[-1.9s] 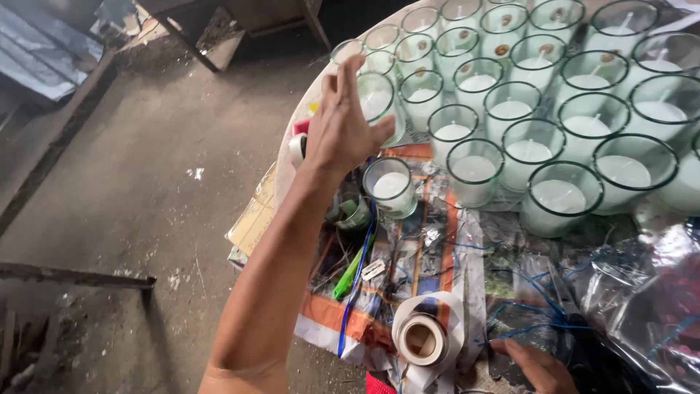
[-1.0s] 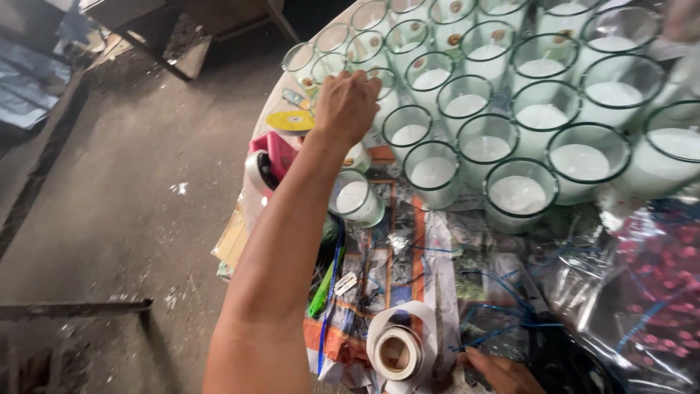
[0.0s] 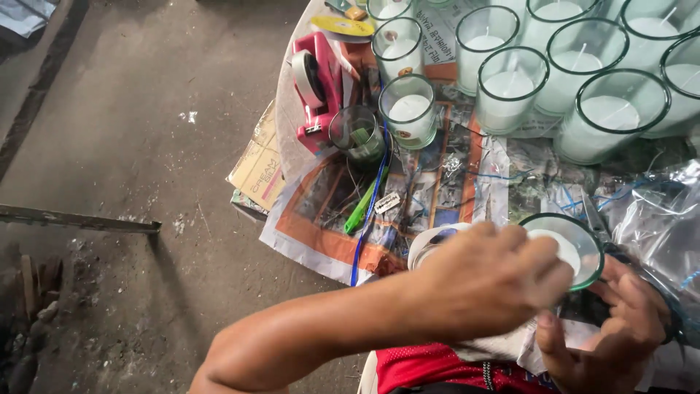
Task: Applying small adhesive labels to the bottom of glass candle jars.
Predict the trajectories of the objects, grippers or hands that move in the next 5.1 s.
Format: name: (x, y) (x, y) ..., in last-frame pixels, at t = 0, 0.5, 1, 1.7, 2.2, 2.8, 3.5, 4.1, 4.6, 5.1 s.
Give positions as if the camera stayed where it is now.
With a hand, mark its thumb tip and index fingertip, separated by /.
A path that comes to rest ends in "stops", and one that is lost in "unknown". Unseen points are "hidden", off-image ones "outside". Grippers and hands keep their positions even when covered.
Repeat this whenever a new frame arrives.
small green label: hidden hidden hidden hidden (342, 131) (555, 320) (524, 305) (529, 284) (540, 294) (540, 294)
left hand: (547, 270)/(537, 269) (376, 165)/(360, 140) (368, 161)/(362, 144) (345, 131)/(339, 131) (336, 126)/(336, 107) (533, 334)/(518, 282) (494, 292)/(497, 291) (512, 276)/(504, 258) (523, 284)/(513, 248) (523, 285)/(514, 246)
right hand: (553, 310)/(630, 285) (552, 308)/(623, 269) (549, 306)/(610, 267) (552, 306)/(610, 266) (559, 308)/(617, 269) (556, 331)/(562, 303) (526, 287)/(585, 215) (578, 277)/(544, 229) (558, 302)/(561, 229) (553, 301)/(560, 228)

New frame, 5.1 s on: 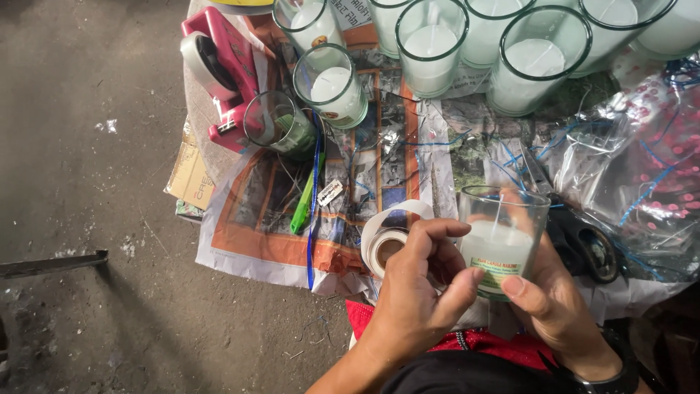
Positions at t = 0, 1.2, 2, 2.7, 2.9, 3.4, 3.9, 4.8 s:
glass candle jar: (500, 241) (498, 260) (489, 264) (506, 256) (510, 256) (529, 258) (644, 247) (529, 251)
small green label: (494, 274) (496, 280) (495, 285) (497, 288) (499, 291) (512, 296) (604, 282) (520, 270)
left hand: (476, 271)/(462, 230) (191, 117)/(190, 133) (226, 149)/(236, 155) (460, 304)/(445, 296) (487, 308)/(462, 293) (492, 289)/(437, 262) (577, 375)/(539, 278) (240, 159)/(208, 140)
right hand: (508, 278)/(506, 194) (512, 289)/(497, 195) (508, 295)/(495, 198) (511, 294)/(503, 197) (508, 293)/(506, 198) (534, 299)/(506, 202) (633, 297)/(558, 206) (542, 288)/(532, 192)

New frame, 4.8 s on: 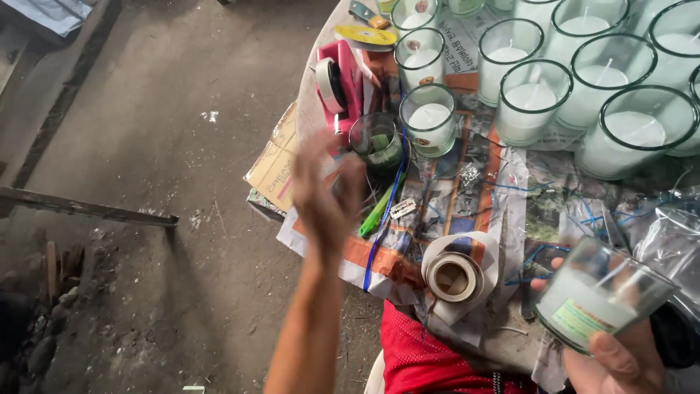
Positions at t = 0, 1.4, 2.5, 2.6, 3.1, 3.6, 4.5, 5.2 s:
glass candle jar: (596, 295) (570, 302) (532, 315) (530, 314) (548, 314) (535, 312) (552, 312) (561, 243)
small green label: (580, 323) (555, 329) (536, 337) (535, 336) (545, 328) hidden hidden hidden
left hand: (357, 160)/(338, 142) (330, 173)/(332, 183) (558, 317)/(560, 319) (555, 318)/(559, 314) (549, 319)/(554, 299) (549, 328)/(560, 295) (555, 352)/(573, 248) (544, 288)/(586, 216)
right hand: (600, 343)/(606, 254) (571, 348)/(586, 259) (562, 317)/(542, 271) (561, 316)/(540, 271) (575, 338)/(541, 269) (528, 325)/(531, 272) (594, 334)/(563, 279) (635, 362)/(625, 330)

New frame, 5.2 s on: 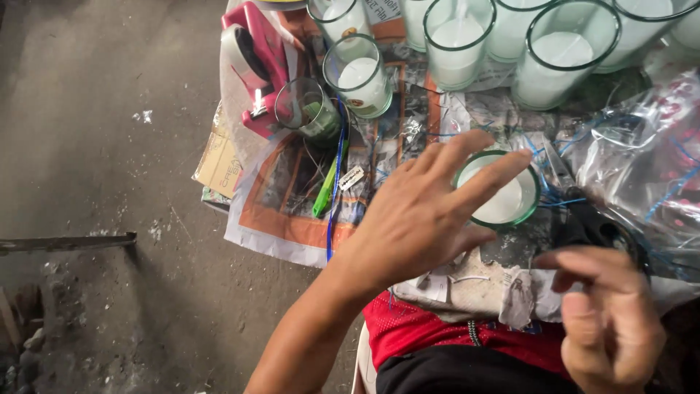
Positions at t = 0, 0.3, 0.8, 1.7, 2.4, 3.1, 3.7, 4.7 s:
glass candle jar: (498, 190) (492, 191) (492, 191) (492, 191) (492, 191) (492, 191) (528, 222) (506, 230)
roll of stickers: (406, 235) (408, 239) (429, 244) (405, 231) (399, 233) (390, 226) stops
small green label: hidden hidden hidden hidden hidden hidden (524, 270) (505, 265)
round picture sticker: hidden hidden hidden (377, 218) (428, 304) (448, 266) (440, 262) (505, 236)
left hand: (489, 239)/(515, 159) (397, 278)/(405, 248) (399, 256)/(408, 235) (366, 253)/(367, 246) (390, 299)/(405, 240) (427, 267)/(427, 263) (422, 264)/(424, 268) (496, 231)/(490, 239)
right hand: (578, 297)/(567, 266) (479, 298)/(470, 276) (434, 274)/(434, 262) (406, 259)/(409, 245) (435, 293)/(438, 311) (510, 274)/(528, 226) (521, 247)/(520, 183) (542, 228)/(507, 182)

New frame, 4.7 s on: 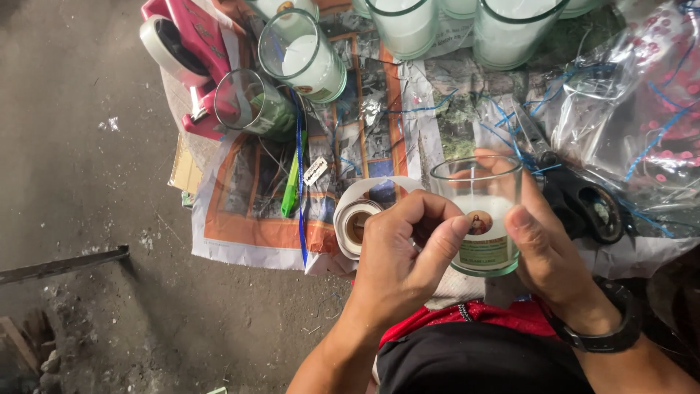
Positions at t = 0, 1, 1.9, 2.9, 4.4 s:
glass candle jar: (479, 214) (479, 211) (473, 225) outside hidden
left hand: (465, 220)/(462, 229) (461, 215)/(434, 221) (479, 263)/(435, 152) outside unknown
right hand: (516, 210)/(478, 157) (493, 218)/(479, 155) (476, 261)/(479, 164) (476, 218)/(453, 196) (489, 263)/(520, 176)

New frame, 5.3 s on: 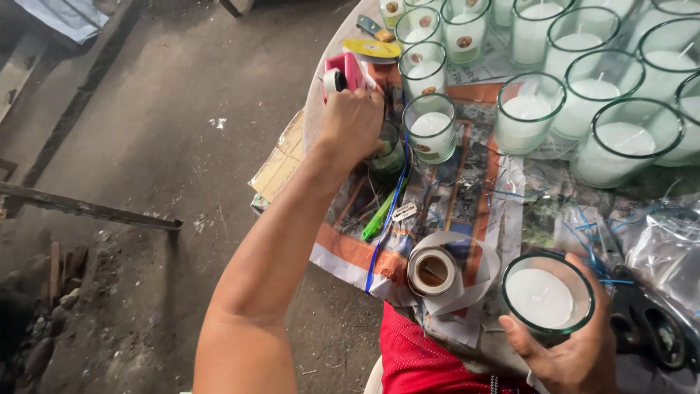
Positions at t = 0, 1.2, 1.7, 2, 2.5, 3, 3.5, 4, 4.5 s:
glass candle jar: (545, 298) (554, 292) (550, 289) (554, 290) (570, 286) (568, 279) (565, 276) stops
small green label: hidden (527, 281) (537, 300) (541, 302) (533, 267) (549, 301) stops
left hand: (381, 142)/(370, 92) (513, 272)/(518, 265) (528, 299)/(510, 307) (536, 294)/(524, 265) (517, 257)/(506, 256) (537, 283)/(518, 286) (544, 283)/(538, 276) (555, 299)/(527, 264) (551, 294)/(527, 266)
right hand: (506, 325)/(577, 261) (535, 319)/(580, 252) (529, 325)/(593, 245) (528, 315)/(589, 245) (571, 317)/(579, 243) (563, 319)/(601, 240) (574, 322)/(593, 238) (565, 311)/(589, 236) (557, 306)/(586, 236)

